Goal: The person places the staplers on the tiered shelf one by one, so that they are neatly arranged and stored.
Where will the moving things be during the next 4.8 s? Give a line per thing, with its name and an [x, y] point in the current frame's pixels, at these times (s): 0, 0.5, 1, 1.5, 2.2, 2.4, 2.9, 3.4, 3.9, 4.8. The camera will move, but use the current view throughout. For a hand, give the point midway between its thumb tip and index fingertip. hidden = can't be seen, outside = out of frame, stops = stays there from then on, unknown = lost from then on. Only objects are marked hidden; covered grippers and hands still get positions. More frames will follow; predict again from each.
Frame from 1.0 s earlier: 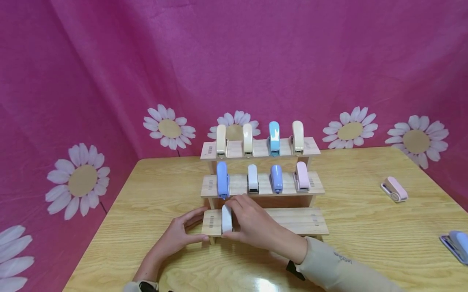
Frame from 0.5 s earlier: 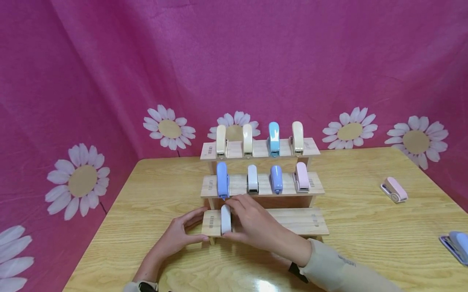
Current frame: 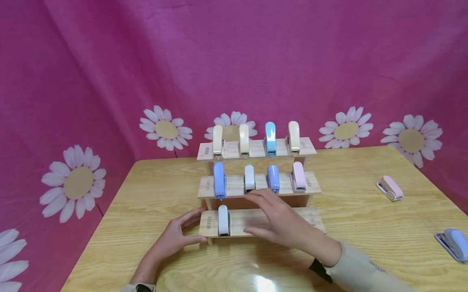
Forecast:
pink mini stapler: [390, 188] [390, 188] [390, 188] [390, 188] [386, 184] [386, 185] [390, 187] [394, 192] [389, 194] [352, 192]
right hand: [246, 209] [293, 191] [344, 171] [371, 172] [377, 181] [377, 183] [384, 187] [388, 191] [382, 192] [351, 192]

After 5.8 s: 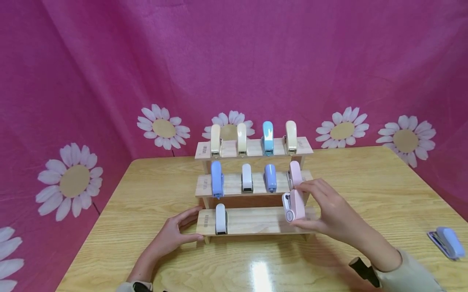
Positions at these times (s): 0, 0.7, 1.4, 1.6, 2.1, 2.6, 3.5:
pink mini stapler: [294, 206] [260, 217] [257, 216] stops
right hand: [293, 202] [259, 214] [255, 213] [254, 214] [255, 213] [280, 206] [348, 204]

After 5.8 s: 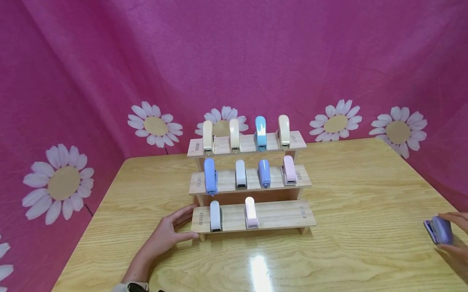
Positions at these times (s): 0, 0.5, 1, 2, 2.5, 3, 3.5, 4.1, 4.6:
lavender-blue mini stapler: [439, 231] [438, 230] [422, 222] [352, 207] [317, 209] [292, 212] [286, 213] [284, 213] hidden
right hand: [427, 226] [425, 225] [413, 216] [353, 205] [319, 206] [291, 209] [287, 209] [283, 210] unknown

